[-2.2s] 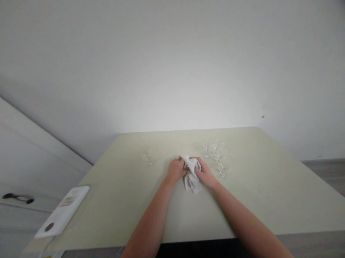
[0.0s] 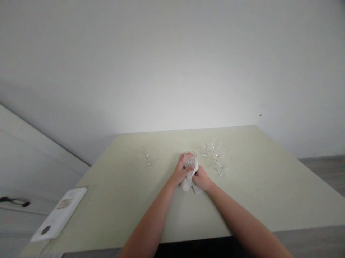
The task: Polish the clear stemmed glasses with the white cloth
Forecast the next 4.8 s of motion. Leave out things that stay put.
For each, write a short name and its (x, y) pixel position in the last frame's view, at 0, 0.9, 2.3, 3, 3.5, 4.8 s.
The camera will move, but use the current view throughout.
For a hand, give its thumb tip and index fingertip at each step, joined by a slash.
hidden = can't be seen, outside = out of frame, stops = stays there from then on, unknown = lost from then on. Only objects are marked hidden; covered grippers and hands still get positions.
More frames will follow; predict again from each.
white cloth: (190, 179) (191, 177) (191, 172) (192, 207) (193, 206) (191, 198)
clear stemmed glass: (189, 161) (185, 159) (178, 154) (183, 154) (199, 160) (206, 157)
left hand: (192, 165)/(192, 155) (187, 159)/(186, 153) (173, 152)/(177, 149) (187, 159)/(180, 149) (201, 173)/(198, 170) (161, 151)/(135, 151)
right hand: (188, 173)/(186, 170) (189, 172)/(188, 172) (194, 163)/(192, 163) (188, 200)/(187, 199) (188, 203)/(189, 202) (188, 192)/(187, 194)

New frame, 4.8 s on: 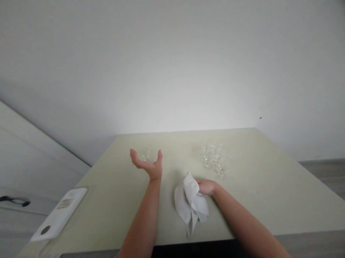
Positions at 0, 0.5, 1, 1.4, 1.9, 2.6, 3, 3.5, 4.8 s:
white cloth: (191, 201) (193, 189) (195, 180) (192, 184) (194, 187) (191, 187) (192, 185) (192, 189) (189, 174)
clear stemmed glass: (146, 156) (154, 152) (188, 169) (187, 166) (187, 168) (186, 165) hidden hidden hidden
left hand: (161, 153)/(136, 152) (162, 151)/(155, 150) (183, 172)/(184, 167) (186, 166)/(186, 163) (186, 169)/(189, 165) (185, 165)/(186, 163) (187, 167)/(189, 165) (188, 167)/(189, 165) (184, 167)/(185, 166)

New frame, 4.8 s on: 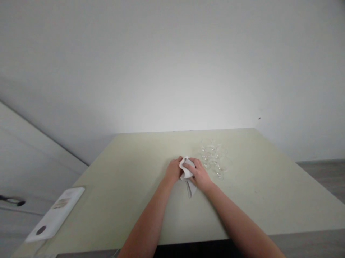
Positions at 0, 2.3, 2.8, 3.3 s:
white cloth: (188, 174) (193, 183) (191, 181) (189, 178)
clear stemmed glass: hidden (188, 173) (176, 156) (181, 159)
left hand: (183, 167)/(184, 165) (185, 167)/(187, 167) (182, 158)/(176, 159) (190, 163)/(185, 159)
right hand: (187, 175)/(182, 166) (187, 170)/(189, 174) unknown

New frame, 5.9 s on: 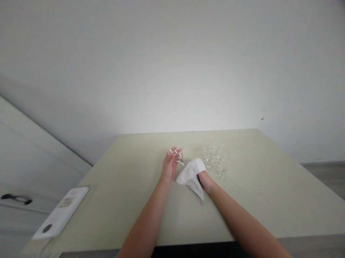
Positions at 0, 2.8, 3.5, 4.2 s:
clear stemmed glass: (176, 156) (211, 171) stops
left hand: (174, 155)/(176, 149) (186, 166)/(183, 158) unknown

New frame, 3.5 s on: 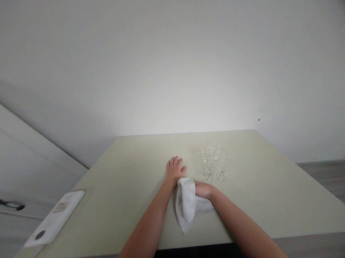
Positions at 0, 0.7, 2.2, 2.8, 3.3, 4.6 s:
white cloth: (189, 202) (189, 202) (190, 202) (189, 201) (190, 202) (194, 213)
bunch of clear stemmed glasses: (210, 151) (210, 151) (167, 156) (152, 162) stops
bunch of clear stemmed glasses: (218, 169) (218, 169) (218, 169) (218, 169) (219, 168) (140, 182)
right hand: (182, 193)/(178, 192) (182, 193)/(178, 192) (182, 190)/(178, 193) (182, 192)/(182, 195) (183, 191)/(179, 190) (185, 209)/(183, 209)

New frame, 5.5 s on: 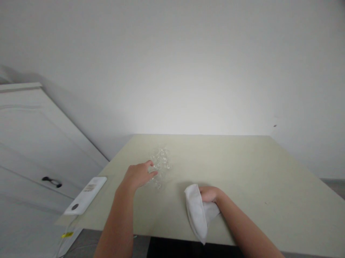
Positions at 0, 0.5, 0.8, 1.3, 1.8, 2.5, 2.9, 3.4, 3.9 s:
white cloth: (198, 211) (198, 209) (194, 182) stops
left hand: (156, 172)/(153, 167) (157, 165)/(153, 156) (203, 196)/(197, 193) (198, 194)/(194, 197) stops
right hand: (193, 204)/(192, 207) (190, 194)/(190, 204) (191, 181)/(193, 189) (190, 187)/(190, 190) (189, 187)/(190, 190) (189, 187)/(191, 191) (189, 187)/(190, 190) (189, 188)/(190, 191) (190, 180)/(189, 185)

